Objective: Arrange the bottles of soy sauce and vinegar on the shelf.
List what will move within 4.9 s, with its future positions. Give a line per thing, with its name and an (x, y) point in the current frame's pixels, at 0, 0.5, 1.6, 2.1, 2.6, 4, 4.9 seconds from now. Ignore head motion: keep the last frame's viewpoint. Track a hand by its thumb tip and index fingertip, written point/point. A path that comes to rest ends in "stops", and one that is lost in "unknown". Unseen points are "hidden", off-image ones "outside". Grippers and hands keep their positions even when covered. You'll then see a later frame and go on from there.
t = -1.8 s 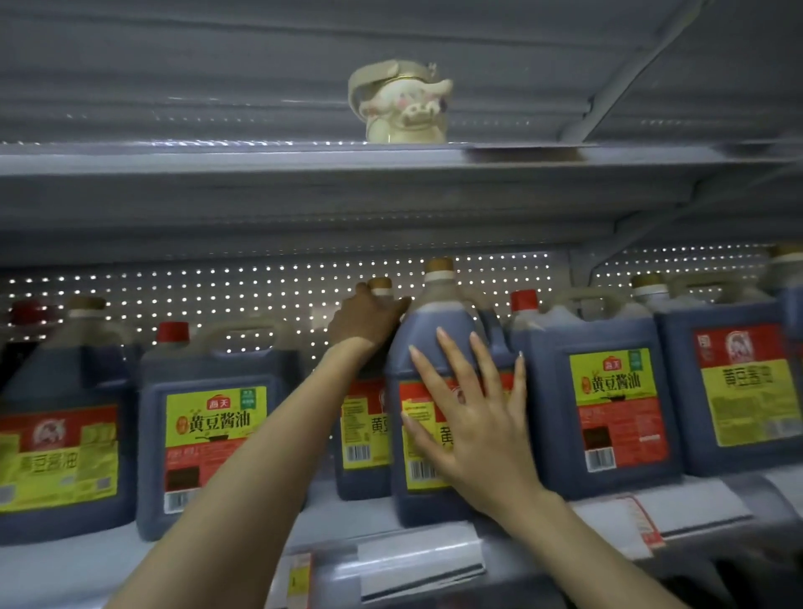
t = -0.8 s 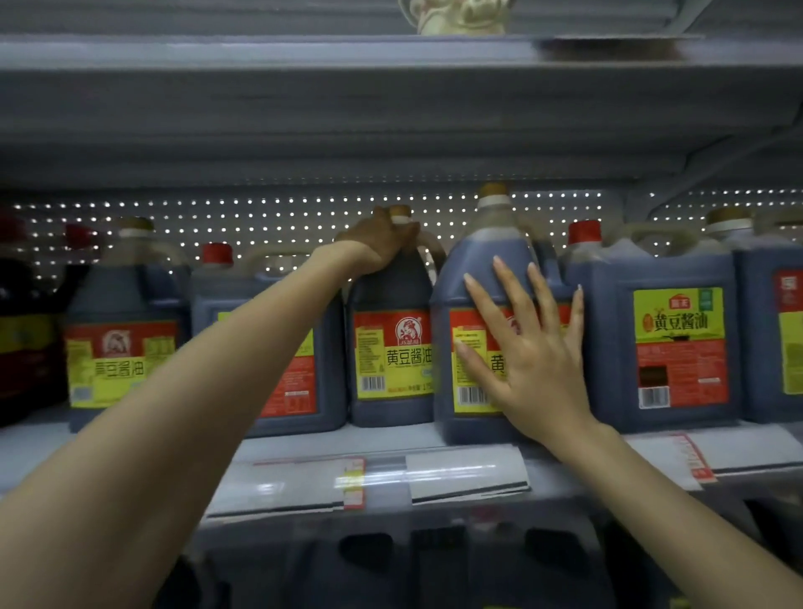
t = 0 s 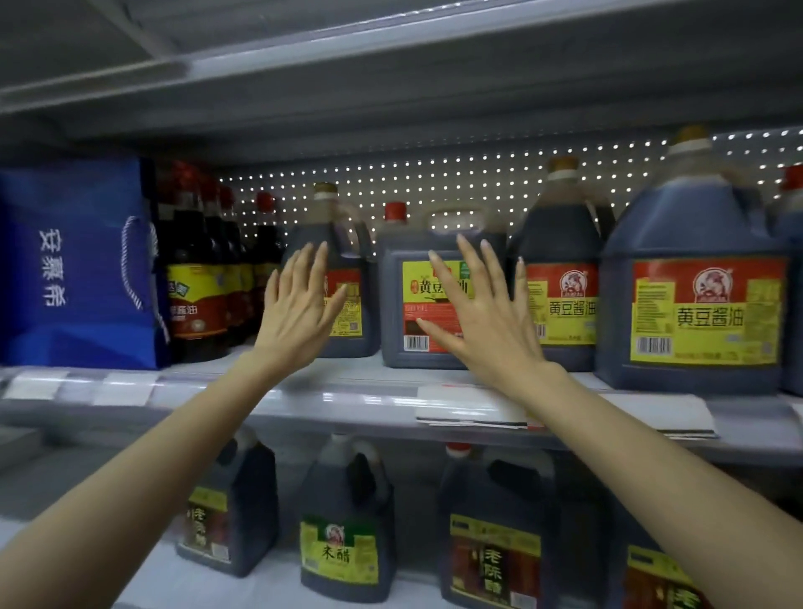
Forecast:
gold-capped soy sauce jug: (329, 283) (329, 283) (330, 284) (304, 287) (275, 291) (271, 295) (261, 296)
red-capped square soy sauce jug: (433, 295) (433, 295) (433, 295) (433, 295) (436, 292) (382, 300) (359, 298)
left hand: (346, 286)/(320, 244) (333, 259)/(286, 216) (343, 215)/(319, 200) unknown
right hand: (420, 315)/(435, 248) (379, 292)/(402, 219) (384, 284)/(414, 234) (382, 284)/(413, 237) (396, 244)/(435, 212) (353, 205)/(375, 216) (334, 202)/(350, 219)

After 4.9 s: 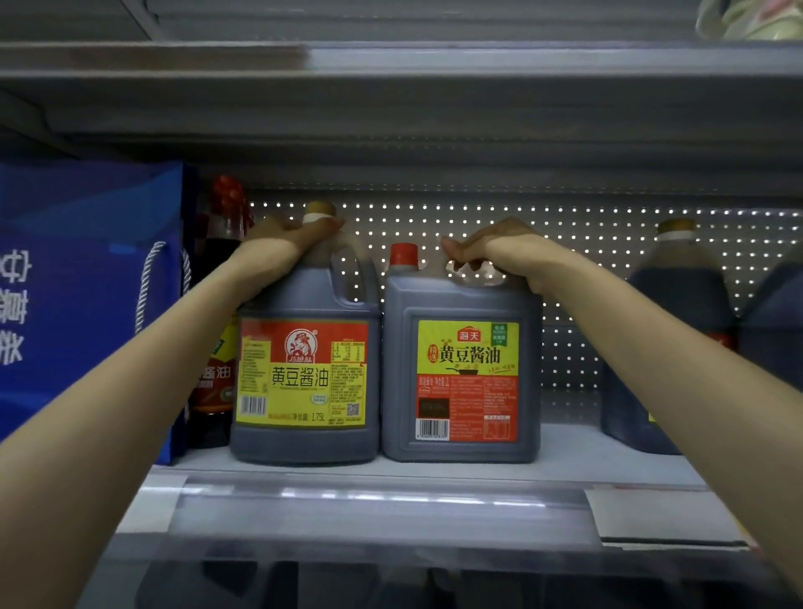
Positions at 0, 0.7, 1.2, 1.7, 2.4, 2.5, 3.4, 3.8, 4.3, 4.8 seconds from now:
gold-capped soy sauce jug: (307, 352) (305, 352) (305, 352) (305, 352) (305, 352) (305, 352) (305, 352) (310, 349) (317, 354) (369, 347)
red-capped square soy sauce jug: (460, 362) (465, 364) (465, 364) (465, 364) (465, 364) (465, 364) (465, 364) (463, 363) (469, 360) (521, 362)
gold-capped soy sauce jug: (671, 333) (671, 333) (671, 333) (678, 354) (693, 361) (696, 359) (690, 364) stops
left hand: (343, 214)/(331, 240) (412, 188)/(363, 148) (729, 286)/(649, 254) (722, 309)/(642, 281) (757, 315)/(646, 295) (761, 318)/(649, 297) (470, 202)/(434, 126) (304, 290)/(279, 274) (337, 326)/(296, 269) (387, 333)/(345, 278)
right hand: (437, 244)/(448, 265) (473, 289)/(478, 248) (776, 326)/outside (780, 335)/outside (787, 331)/outside (799, 326)/outside (523, 288)/(542, 214) (430, 259)/(450, 239) (450, 253)/(449, 250) (505, 255)/(497, 252)

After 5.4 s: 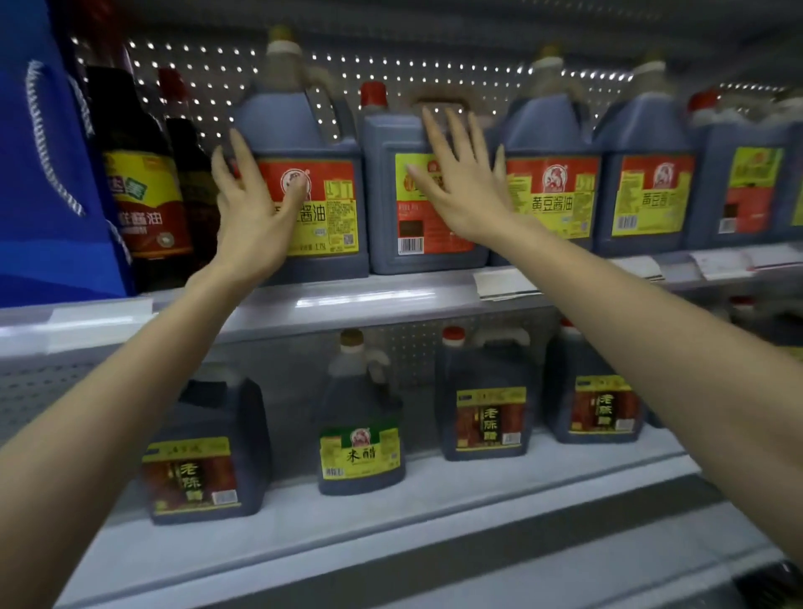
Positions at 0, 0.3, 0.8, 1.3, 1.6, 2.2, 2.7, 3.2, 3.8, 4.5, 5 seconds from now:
red-capped dark vinegar jug: (205, 446) (205, 446) (205, 446) (205, 446) (200, 443) (196, 442) (241, 441) (285, 435) (303, 440) stops
green-labeled rice vinegar jug: (359, 424) (359, 424) (359, 424) (359, 424) (359, 424) (362, 417) (359, 417) (406, 423) stops
left hand: (305, 174)/(230, 125) (331, 260)/(271, 195) (344, 436)/(321, 377) (273, 444)/(253, 407) (230, 396)/(214, 359) (239, 384)/(237, 368) (286, 380)/(276, 371) (329, 374)/(317, 370) (350, 370)/(335, 354) (349, 372)/(336, 362) (356, 371)/(332, 364)
right hand: (411, 163)/(430, 111) (387, 228)/(399, 172) (409, 429)/(396, 380) (389, 428)/(407, 386) (342, 384)/(379, 341) (376, 355)/(373, 363) (378, 358)/(378, 368) (421, 362)/(426, 371) (434, 366)/(433, 361) (471, 342)/(474, 317) (475, 337)/(475, 332)

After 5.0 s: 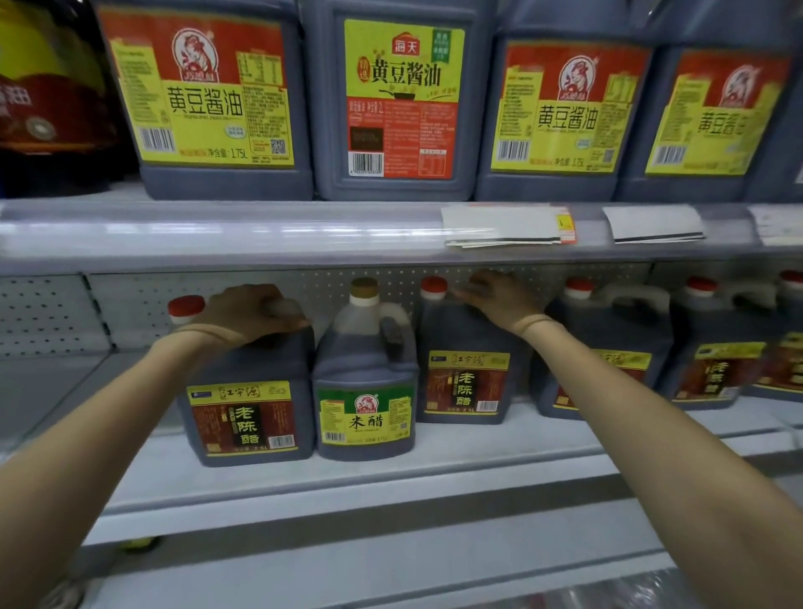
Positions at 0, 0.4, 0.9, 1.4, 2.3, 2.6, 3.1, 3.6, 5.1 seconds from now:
red-capped dark vinegar jug: (245, 383) (245, 382) (248, 378) (244, 382) (248, 383) (252, 383) (286, 384) stops
green-labeled rice vinegar jug: (365, 379) (365, 379) (365, 379) (365, 379) (366, 379) (370, 381) (401, 380) stops
red-capped dark vinegar jug: (467, 352) (473, 360) (475, 364) (496, 362) (498, 370) stops
left hand: (309, 317)/(284, 307) (306, 317)/(285, 309) (300, 312)/(285, 307) (299, 319)/(286, 311) (294, 319)/(286, 305) (298, 320)/(288, 299) (333, 318)/(319, 298) (375, 321)/(367, 269) (598, 300)/(581, 284)
right hand: (456, 291)/(459, 286) (465, 299)/(465, 292) (468, 304)/(464, 294) (501, 297)/(499, 287) (391, 322)/(396, 320) (399, 317)/(399, 314) (428, 316)/(423, 302) (473, 332)/(492, 301) (703, 321)/(694, 296)

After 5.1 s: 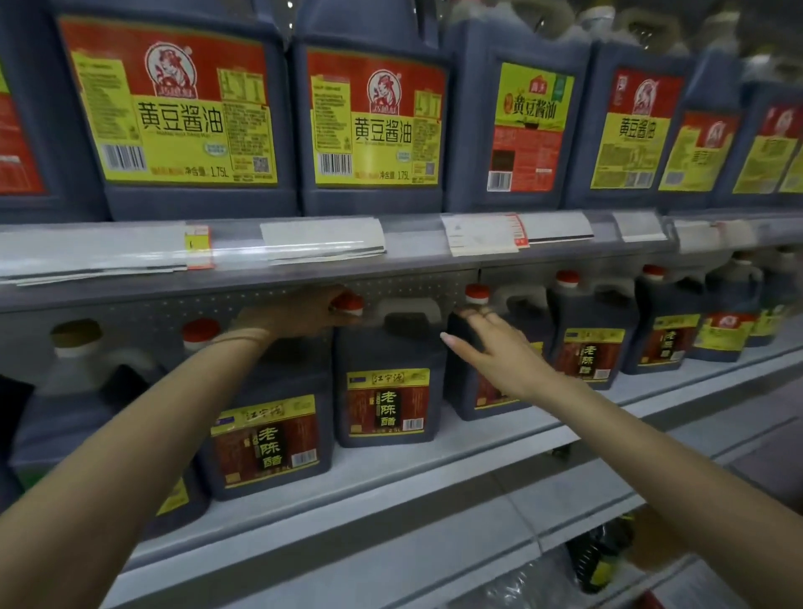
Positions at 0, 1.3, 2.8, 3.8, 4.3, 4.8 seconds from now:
left hand: (362, 319)/(353, 302) (372, 322)/(366, 305) (484, 328)/(453, 294) (496, 328)/(478, 283) (498, 327)/(482, 300) (493, 333)/(470, 301)
right hand: (445, 333)/(450, 306) (403, 306)/(403, 307) (529, 319)/(513, 313) (525, 289)/(522, 284) (519, 299)/(516, 294) (517, 302)/(517, 296)

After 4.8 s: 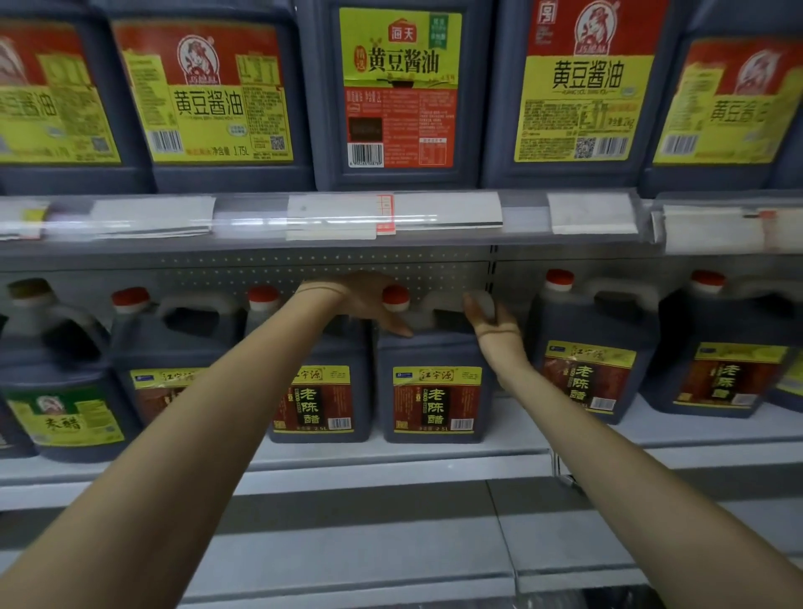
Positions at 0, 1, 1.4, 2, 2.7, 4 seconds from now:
red-capped dark vinegar jug: (592, 352) (585, 353) (579, 351) (574, 353) (559, 366) (553, 366)
left hand: (415, 333)/(412, 295) (565, 331)/(550, 252) (602, 325)/(568, 250) (598, 339)/(552, 289) (545, 357)/(526, 266) (697, 324)/(673, 249)
right hand: (464, 301)/(484, 295) (648, 308)/(645, 306) (650, 298)/(652, 285) (640, 284)/(636, 280) (610, 293)/(600, 296) (802, 320)/(767, 314)

